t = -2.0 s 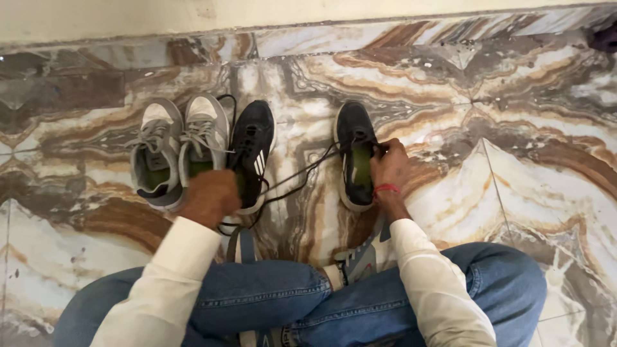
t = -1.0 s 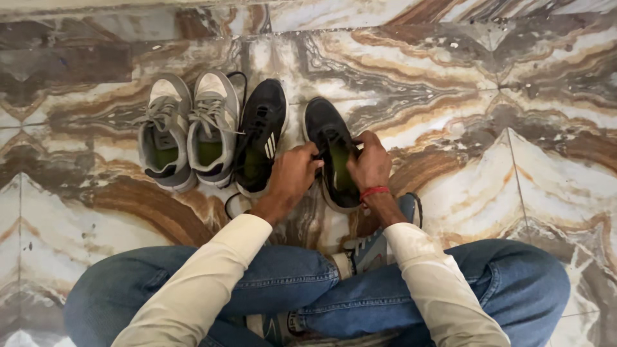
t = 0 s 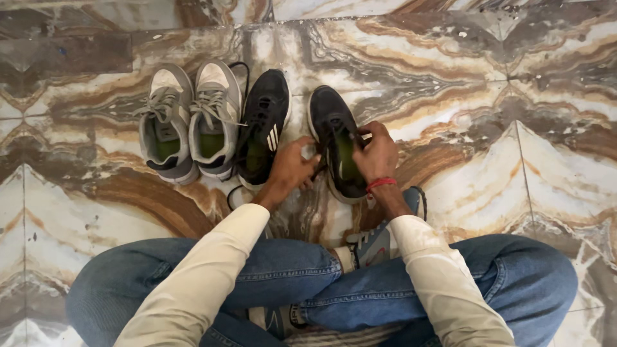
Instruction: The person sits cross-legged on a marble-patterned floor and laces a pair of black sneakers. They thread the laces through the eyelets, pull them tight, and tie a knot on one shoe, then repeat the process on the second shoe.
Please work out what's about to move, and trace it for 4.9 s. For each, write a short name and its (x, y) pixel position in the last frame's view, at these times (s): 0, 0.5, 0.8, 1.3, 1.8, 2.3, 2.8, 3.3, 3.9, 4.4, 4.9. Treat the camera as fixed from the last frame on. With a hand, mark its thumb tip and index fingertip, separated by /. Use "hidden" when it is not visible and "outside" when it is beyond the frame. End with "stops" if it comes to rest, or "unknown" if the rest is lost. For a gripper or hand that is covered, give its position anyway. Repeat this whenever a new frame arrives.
black shoelace: (322, 154) (310, 154) (299, 143) (298, 90) (278, 74) (298, 110) (328, 134) (325, 137) (319, 141) (325, 138) (330, 131)
left hand: (317, 157)/(314, 147) (313, 124)/(308, 131) (303, 85)/(302, 108) (258, 50)/(290, 58) (146, 22)/(183, 16) (242, 54)/(246, 50) (331, 141)/(329, 144) (325, 146)/(321, 158) (322, 146)/(305, 144) (334, 147)/(329, 145) (331, 141)/(327, 140)
right hand: (353, 137)/(361, 132) (345, 138)/(350, 132) (351, 134)/(353, 129) (354, 133)/(351, 130) (354, 134)/(352, 130) (353, 134)/(350, 131) (352, 134)/(349, 130) stops

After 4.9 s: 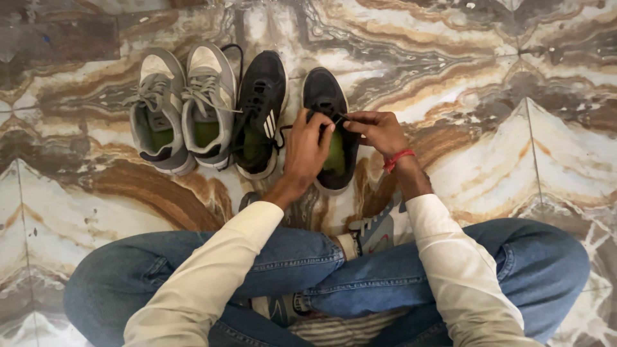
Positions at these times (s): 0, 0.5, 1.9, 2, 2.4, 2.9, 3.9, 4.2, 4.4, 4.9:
right hand: (349, 124)/(346, 116) (347, 127)/(344, 117) (340, 125)/(342, 115) (340, 125)/(342, 117) (340, 127)/(340, 116) (347, 126)/(346, 119) (338, 132)/(337, 123) (342, 122)/(337, 121) (341, 125)/(341, 116) (342, 119)/(343, 121)

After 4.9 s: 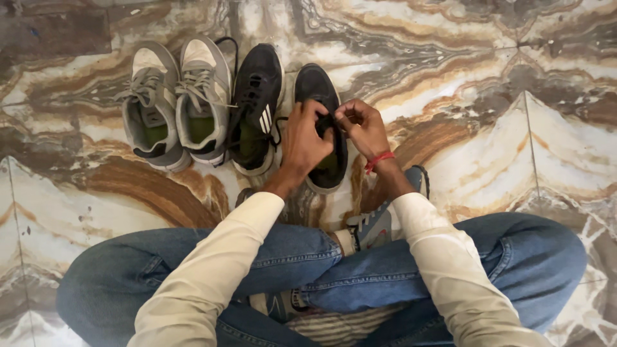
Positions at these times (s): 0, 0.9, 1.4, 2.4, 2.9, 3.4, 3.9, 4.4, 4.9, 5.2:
black shoelace: (333, 115) (383, 107) (343, 113) (347, 117) (350, 113) (358, 111) (350, 109) (360, 112) (382, 97) (391, 116)
left hand: (330, 127)/(320, 109) (314, 118)/(287, 100) (321, 125)/(295, 105) (317, 122)/(300, 105) (300, 109)/(295, 113) (302, 113)/(301, 106) (300, 115)/(293, 106) (313, 111)/(302, 103) (318, 118)/(309, 109) (314, 121)/(310, 118)
right hand: (338, 113)/(339, 114) (473, 103)/(463, 102) (347, 119)/(342, 100) (348, 124)/(343, 103) (354, 115)/(352, 110) (357, 117)/(356, 100) (356, 112)/(356, 106) (375, 112)/(372, 106) (448, 86)/(451, 76) (494, 87)/(490, 81)

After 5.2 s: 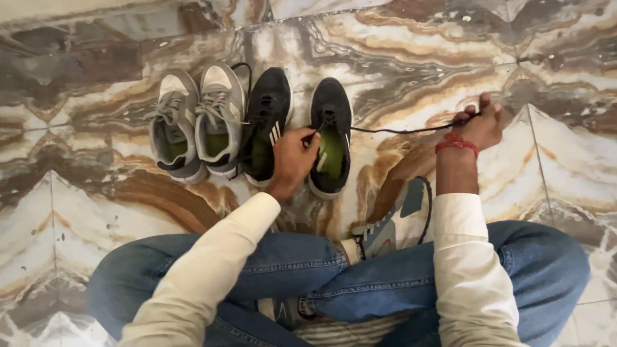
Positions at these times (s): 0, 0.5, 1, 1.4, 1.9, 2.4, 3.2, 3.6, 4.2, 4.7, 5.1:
black shoelace: (395, 131) (378, 136) (324, 138) (323, 134) (327, 132) (324, 133) (327, 133) (331, 134) (327, 134) (355, 125) (363, 123)
left hand: (319, 135)/(315, 132) (314, 144)/(315, 137) (322, 145)/(321, 139) (322, 141)/(324, 137) (324, 141)/(325, 137) (325, 142)/(326, 137) (328, 142)/(328, 137) (329, 144)/(328, 134) (324, 142)/(325, 137) (321, 138)/(320, 138) (321, 137)/(320, 136)
right hand: (495, 102)/(490, 96) (403, 84)/(400, 68) (331, 137)/(324, 124) (326, 150)/(322, 135) (330, 143)/(332, 133) (330, 140)/(331, 132) (332, 141)/(334, 136) (332, 143)/(335, 136) (330, 141)/(328, 134) (368, 134)/(370, 114) (378, 168)/(375, 151)

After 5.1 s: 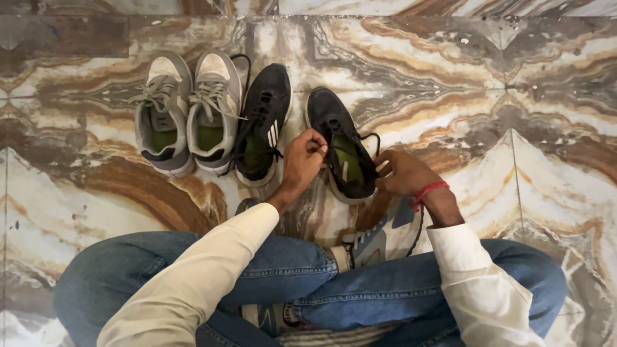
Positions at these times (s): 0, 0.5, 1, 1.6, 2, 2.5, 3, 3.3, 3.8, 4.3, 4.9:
black sneaker with green insole: (340, 145) (341, 145) (338, 144) (337, 147) (349, 144) (347, 143) (341, 148) (358, 144) (341, 147) (341, 148) (353, 140)
black shoelace: (368, 137) (360, 124) (347, 118) (343, 124) (306, 156) (343, 137) (325, 151) (312, 150) (333, 140) (327, 145) (326, 143)
left hand: (326, 146)/(324, 146) (326, 146)/(325, 145) (329, 147)/(326, 144) (311, 155)/(309, 152) (259, 192)/(257, 183) (339, 157)/(336, 138) (310, 167)/(311, 165) (282, 185)/(280, 184) (332, 156)/(335, 140) (314, 167)/(313, 153) (307, 170)/(306, 167)
right hand: (379, 183)/(376, 165) (368, 137)/(368, 100) (354, 153)/(362, 144) (364, 149)/(366, 146) (372, 144)/(375, 142) (368, 150)/(369, 138) (368, 146)/(370, 143) (382, 139)/(384, 139) (362, 145)/(365, 142) (363, 145)/(366, 140) (370, 138)/(374, 138)

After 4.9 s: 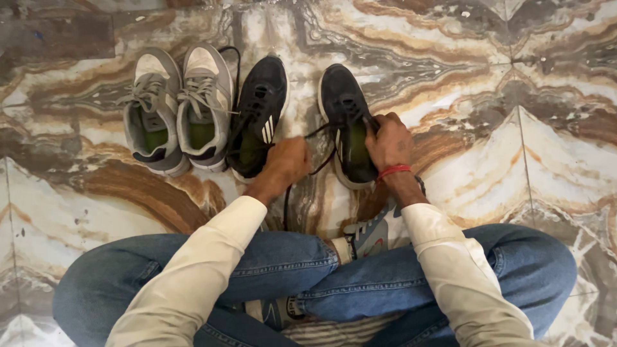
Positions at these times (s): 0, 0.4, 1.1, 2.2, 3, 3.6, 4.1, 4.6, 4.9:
black sneaker with green insole: (349, 126) (335, 130) (333, 132) (334, 131) (329, 129) (326, 130) (325, 130) (324, 129) (321, 127)
black shoelace: (322, 131) (320, 136) (307, 161) (307, 155) (338, 120) (336, 121) (334, 122) (332, 125) (332, 118)
left hand: (305, 161)/(303, 158) (315, 148)/(310, 122) (298, 80)/(314, 78) (292, 59)/(308, 43) (334, 132)/(335, 122) (335, 130)/(329, 128) (335, 131)/(329, 128) (333, 128)/(329, 125) (331, 127)/(328, 123)
right hand: (366, 123)/(371, 122) (346, 127)/(354, 116) (355, 125)/(354, 121) (356, 125)/(354, 122) (352, 124)/(350, 121) (348, 126)/(346, 122) (342, 130)/(341, 121) (339, 134)/(337, 120) (342, 124)/(339, 115)

